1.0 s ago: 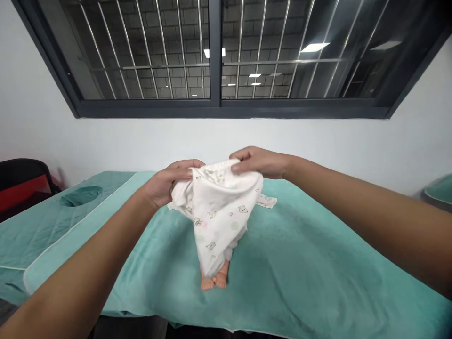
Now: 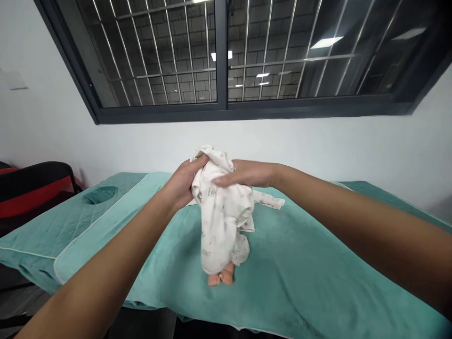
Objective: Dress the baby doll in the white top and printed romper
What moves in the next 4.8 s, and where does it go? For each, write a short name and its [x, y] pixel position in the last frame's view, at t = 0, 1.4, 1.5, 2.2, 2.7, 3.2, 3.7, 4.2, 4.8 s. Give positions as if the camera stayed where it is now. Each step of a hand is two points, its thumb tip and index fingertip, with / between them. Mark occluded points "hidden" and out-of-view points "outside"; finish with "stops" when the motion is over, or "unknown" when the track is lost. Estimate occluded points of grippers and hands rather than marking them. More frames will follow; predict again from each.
white printed romper pants: [221, 207] [220, 202] [222, 209] [218, 199] [208, 238] [213, 282] [212, 300] [214, 288] [225, 269]
baby doll: [221, 276] [221, 276] [221, 276] [221, 276] [221, 276] [221, 276] [221, 276] [221, 276] [230, 221]
left hand: [209, 156]/[218, 160] [218, 186]/[226, 179] [218, 191]/[226, 178] [211, 185]/[220, 176] [221, 214]/[226, 207] [233, 268]/[239, 261] [224, 273]/[228, 270] [234, 267]/[235, 263] [236, 242]/[234, 238]
right hand: [218, 181]/[211, 184] [236, 159]/[225, 159] [235, 160]/[225, 161] [222, 166]/[212, 163] [223, 223]/[211, 215] [232, 265]/[225, 261] [227, 280]/[218, 285] [238, 264]/[229, 261] [248, 246]/[246, 237]

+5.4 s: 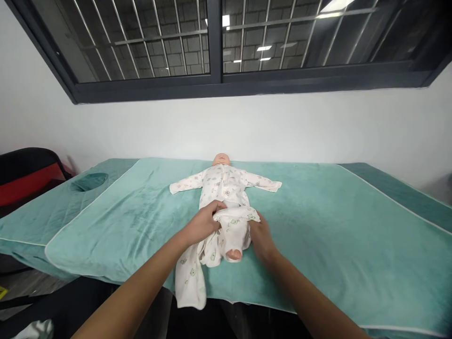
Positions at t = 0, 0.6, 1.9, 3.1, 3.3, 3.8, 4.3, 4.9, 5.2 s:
white printed romper pants: [218, 243] [218, 226] [213, 224] [216, 230] [219, 231] [218, 225] [216, 224] [214, 237] [206, 258]
left hand: [217, 227]/[228, 212] [211, 197]/[207, 206] [207, 198]/[211, 194] [214, 213]/[215, 211] [210, 200]/[212, 196] [210, 203]/[213, 196] [209, 205]/[214, 199] [202, 220]/[209, 219] [197, 242]/[196, 235]
right hand: [245, 221]/[241, 211] [247, 211]/[247, 213] [216, 195]/[212, 195] [215, 199]/[207, 205] [210, 209]/[203, 210] [209, 208]/[204, 206] [211, 205]/[206, 205] [203, 226]/[202, 223] [203, 247]/[209, 236]

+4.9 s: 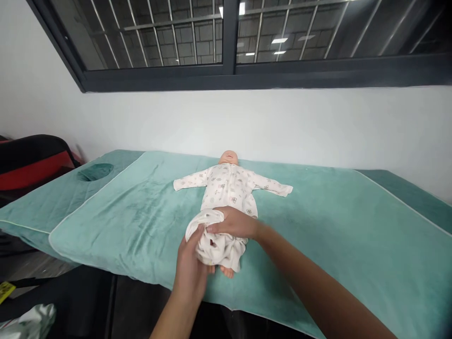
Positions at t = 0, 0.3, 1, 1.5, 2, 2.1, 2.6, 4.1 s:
white printed romper pants: [218, 243] [208, 263] [210, 267] [210, 265] [211, 254] [213, 248] [217, 237] [215, 234]
left hand: [205, 224]/[213, 222] [199, 245]/[198, 237] [205, 266]/[208, 256] [205, 268]/[206, 246] [198, 261]/[200, 239] [197, 252]/[197, 242] [204, 246]/[203, 227] [203, 243]/[203, 226]
right hand: [207, 230]/[205, 226] [205, 251]/[212, 241] [212, 248]/[207, 249] [202, 259]/[210, 251] [203, 250]/[209, 245] [206, 250]/[210, 241] [227, 226]/[219, 228] [214, 218]/[211, 216]

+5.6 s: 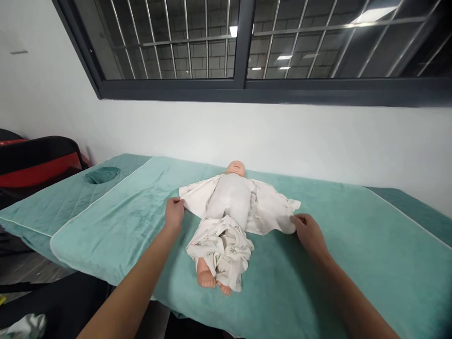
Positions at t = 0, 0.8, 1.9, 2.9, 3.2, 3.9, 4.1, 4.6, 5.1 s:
white printed romper pants: [222, 247] [221, 253] [227, 235] [231, 239] stops
white long-sleeved baby top: [254, 200] [266, 188] stops
left hand: [184, 199]/[184, 198] [209, 231]/[208, 230] [212, 197]/[210, 198] [217, 214]/[221, 206] [219, 212]/[220, 210] [216, 205]/[211, 204] [215, 205]/[213, 202] [216, 198]/[219, 196] [226, 198]/[218, 199]
right hand: [291, 215]/[293, 216] [239, 250]/[243, 246] [243, 187]/[245, 191] [254, 210]/[256, 211] [255, 209]/[255, 207] [252, 205]/[256, 203] [253, 204]/[255, 200] [254, 199]/[253, 200] [247, 192]/[245, 193]

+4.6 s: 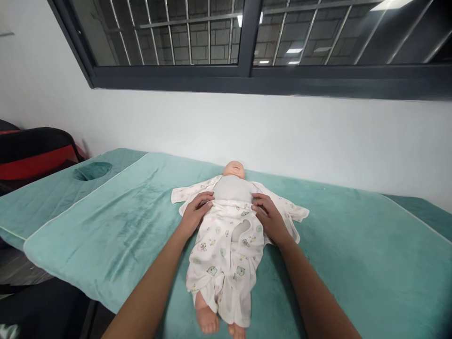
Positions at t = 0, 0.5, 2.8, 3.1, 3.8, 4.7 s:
white printed romper pants: [226, 252] [227, 253] [223, 237] stops
baby doll: [230, 218] [230, 218] [229, 209] stops
left hand: [210, 204]/[214, 202] [221, 206]/[213, 206] [213, 193]/[213, 192] unknown
right hand: [254, 208]/[253, 208] [247, 199]/[245, 199] [248, 199]/[252, 198] [250, 198]/[251, 196] [251, 195]/[249, 195] [239, 183]/[242, 185]

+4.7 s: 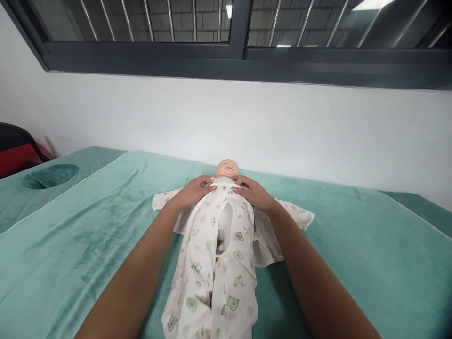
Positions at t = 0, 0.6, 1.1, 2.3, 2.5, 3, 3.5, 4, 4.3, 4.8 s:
white printed romper pants: [215, 256] [217, 252] [218, 253] [216, 268] [216, 266] [215, 264] [215, 266] [215, 270] [216, 274] [218, 284]
left hand: [216, 186]/[209, 189] [202, 186]/[206, 182] [191, 216]/[196, 214] [188, 214]/[191, 217] [188, 214]/[192, 218] [186, 215]/[189, 219] outside outside outside outside
right hand: [234, 188]/[238, 190] [245, 187]/[243, 184] outside outside outside outside outside outside outside outside

